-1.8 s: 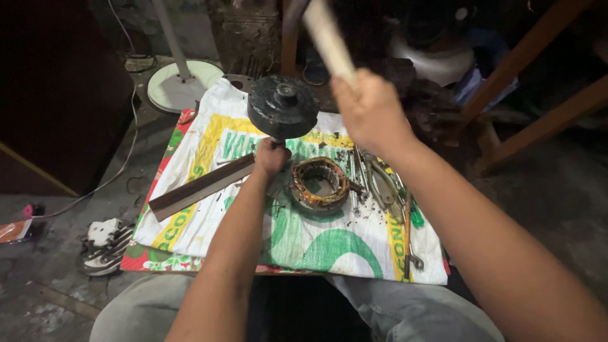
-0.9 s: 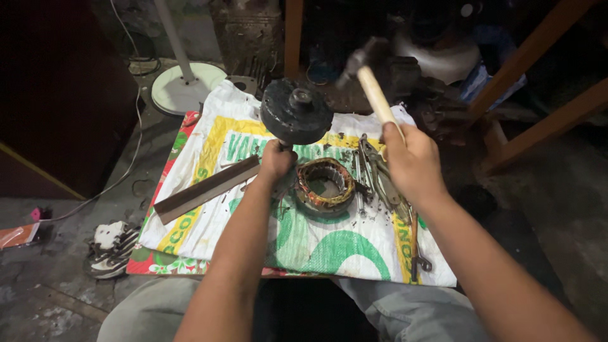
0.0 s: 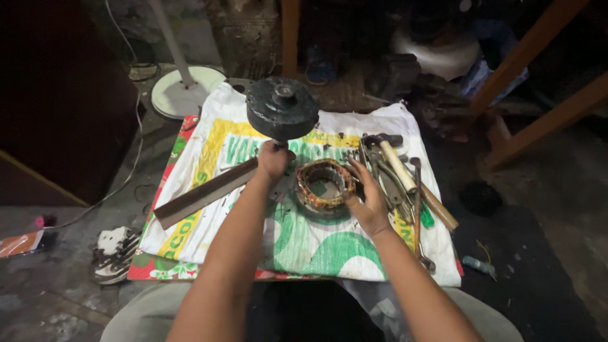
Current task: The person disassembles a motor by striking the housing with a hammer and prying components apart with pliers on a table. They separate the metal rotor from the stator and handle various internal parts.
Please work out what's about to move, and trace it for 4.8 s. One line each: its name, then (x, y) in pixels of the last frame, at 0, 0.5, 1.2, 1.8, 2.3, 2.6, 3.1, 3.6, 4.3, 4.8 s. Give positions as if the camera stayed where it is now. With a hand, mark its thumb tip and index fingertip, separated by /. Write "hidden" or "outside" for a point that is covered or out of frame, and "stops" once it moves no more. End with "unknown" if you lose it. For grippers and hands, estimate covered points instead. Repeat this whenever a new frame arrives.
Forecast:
rotor with shaft and black end housing: (282, 111) (300, 110) (308, 143) (313, 137) (310, 139) (311, 136) (314, 137) (318, 141) (315, 140) (303, 144)
copper-wound stator ring: (325, 188) (321, 191) (321, 191) (316, 186) stops
left hand: (289, 155)/(286, 157) (278, 148)/(278, 144) (291, 109)/(290, 110) (305, 106)/(305, 98) (297, 111)/(302, 104) (302, 107)/(304, 102) (302, 115)/(307, 106) (310, 110)/(314, 107) (306, 113)/(309, 114) (302, 105)/(300, 105)
right hand: (341, 196)/(350, 161) (320, 218)/(343, 163) (322, 217)/(346, 167) (319, 220)/(326, 148) (311, 223)/(303, 158) (309, 220)/(306, 155) (309, 222)/(307, 156) stops

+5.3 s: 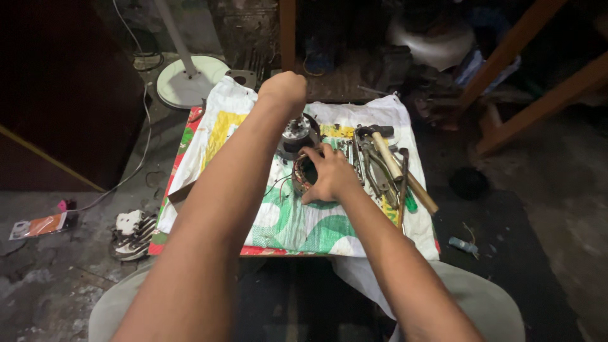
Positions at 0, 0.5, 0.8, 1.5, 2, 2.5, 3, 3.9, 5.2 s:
right hand: (305, 203)/(305, 148) (303, 204)/(304, 147) (310, 200)/(301, 150) (335, 167)/(345, 161) (335, 171)/(339, 169) (330, 177)/(342, 166) (337, 179)/(341, 172) (326, 170)/(333, 158) (329, 166)/(331, 150)

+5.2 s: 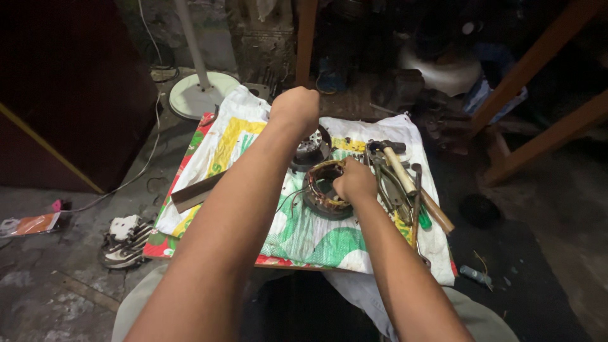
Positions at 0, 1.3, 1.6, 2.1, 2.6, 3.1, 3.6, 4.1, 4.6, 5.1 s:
copper-wound stator ring: (329, 188) (329, 190) (335, 182) stops
left hand: (304, 114)/(309, 109) (308, 115)/(312, 108) (308, 114)/(312, 109) (313, 115)/(314, 114) (320, 120)/(315, 120) (317, 117)/(312, 118) stops
right hand: (342, 180)/(344, 164) (344, 180)/(344, 167) (352, 174)/(355, 163) (353, 178)/(360, 161) (352, 177)/(361, 154) (353, 177)/(357, 160) (350, 179)/(357, 159) stops

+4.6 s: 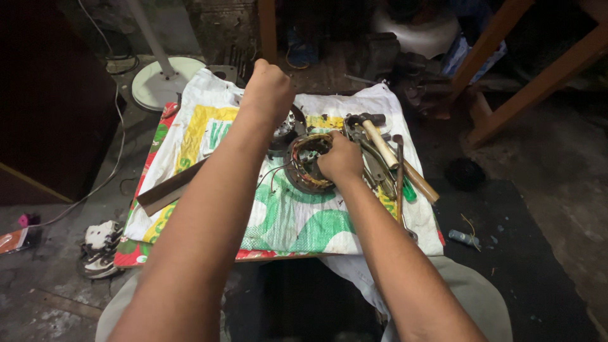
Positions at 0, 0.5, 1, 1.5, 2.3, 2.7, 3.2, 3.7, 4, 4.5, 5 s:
wooden-handled hammer: (378, 141) (378, 141) (378, 141) (378, 141) (378, 141) (378, 141) (378, 141) (378, 141) (378, 141) (378, 141) (387, 124)
rotor with shaft and black end housing: (288, 127) (292, 126) (290, 127) (290, 134) (294, 137) (279, 125) (279, 125) (279, 125) (279, 125) (291, 138) (298, 114)
copper-wound stator ring: (313, 163) (313, 165) (317, 163) (355, 127) (346, 110) (318, 44) (208, 44) (193, 117) (191, 125) stops
left hand: (278, 99)/(273, 100) (281, 100)/(275, 101) (279, 101)/(275, 103) (279, 105)/(276, 107) (288, 109)/(284, 102) (321, 45)/(285, 39) (197, 41)/(180, 64) (184, 103)/(163, 117) (194, 116)/(180, 128) (297, 105)/(294, 100) (264, 104)/(263, 106)
right hand: (326, 157)/(330, 137) (327, 157)/(328, 133) (335, 155)/(339, 132) (374, 112)/(358, 111) (357, 115)/(357, 114) (332, 64)/(334, 63) (295, 144)/(311, 126) (296, 174)/(305, 147) (297, 174)/(306, 148) (300, 175)/(309, 151) (395, 138)/(401, 132)

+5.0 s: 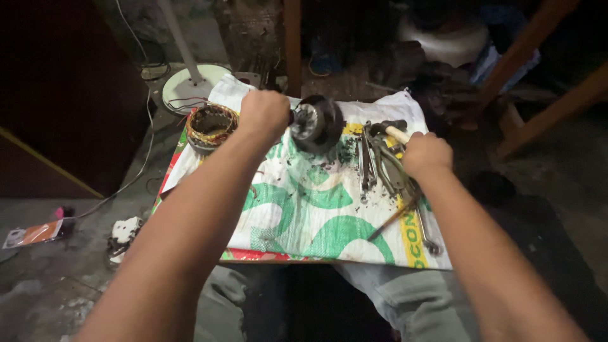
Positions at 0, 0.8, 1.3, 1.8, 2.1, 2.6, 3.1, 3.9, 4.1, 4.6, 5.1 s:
wooden-handled hammer: (401, 136) (348, 135) (314, 162) (300, 177) (335, 158) (338, 155) (347, 156) (323, 202) (306, 235) (329, 205) (312, 128)
rotor with shaft and black end housing: (312, 123) (315, 137) (326, 134) (327, 132) (333, 129) (336, 126) (340, 128) (339, 139) (340, 139) (343, 142) (336, 146)
left hand: (278, 115)/(277, 116) (294, 166)/(290, 170) (302, 163)/(301, 164) (303, 161)/(306, 160) (303, 171)/(302, 173) (309, 171)/(305, 173) (317, 174)/(311, 176) (317, 171)/(309, 174) (311, 173)/(310, 174) (316, 175)/(311, 178) (307, 165)/(299, 163)
right hand: (409, 150)/(415, 144) (367, 150)/(379, 146) (340, 176)/(363, 170) (336, 192)/(358, 184) (352, 167)/(373, 162) (361, 167)/(382, 160) (367, 167)/(386, 159) (362, 209)/(383, 198) (347, 223)/(361, 211) (364, 213)/(382, 200) (363, 149)/(353, 123)

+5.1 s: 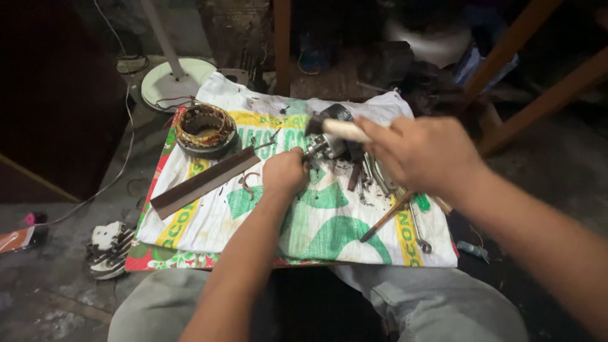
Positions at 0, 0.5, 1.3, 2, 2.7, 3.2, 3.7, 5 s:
wooden-handled hammer: (342, 130) (304, 113) (324, 124) (274, 107) (247, 134) (320, 125) (378, 121) (380, 128)
left hand: (307, 163)/(299, 161) (300, 162)/(297, 160) (300, 162)/(298, 161) (302, 166)/(300, 163) (306, 163)/(302, 159) (306, 164)/(302, 163) (308, 163)/(297, 160) (340, 161)/(321, 121)
right hand: (373, 149)/(363, 122) (342, 120)/(329, 102) (345, 129)/(340, 113) (324, 124)/(340, 95) (306, 147)/(316, 113) (352, 136)/(377, 122) (364, 130)/(372, 136) (365, 147)/(369, 156)

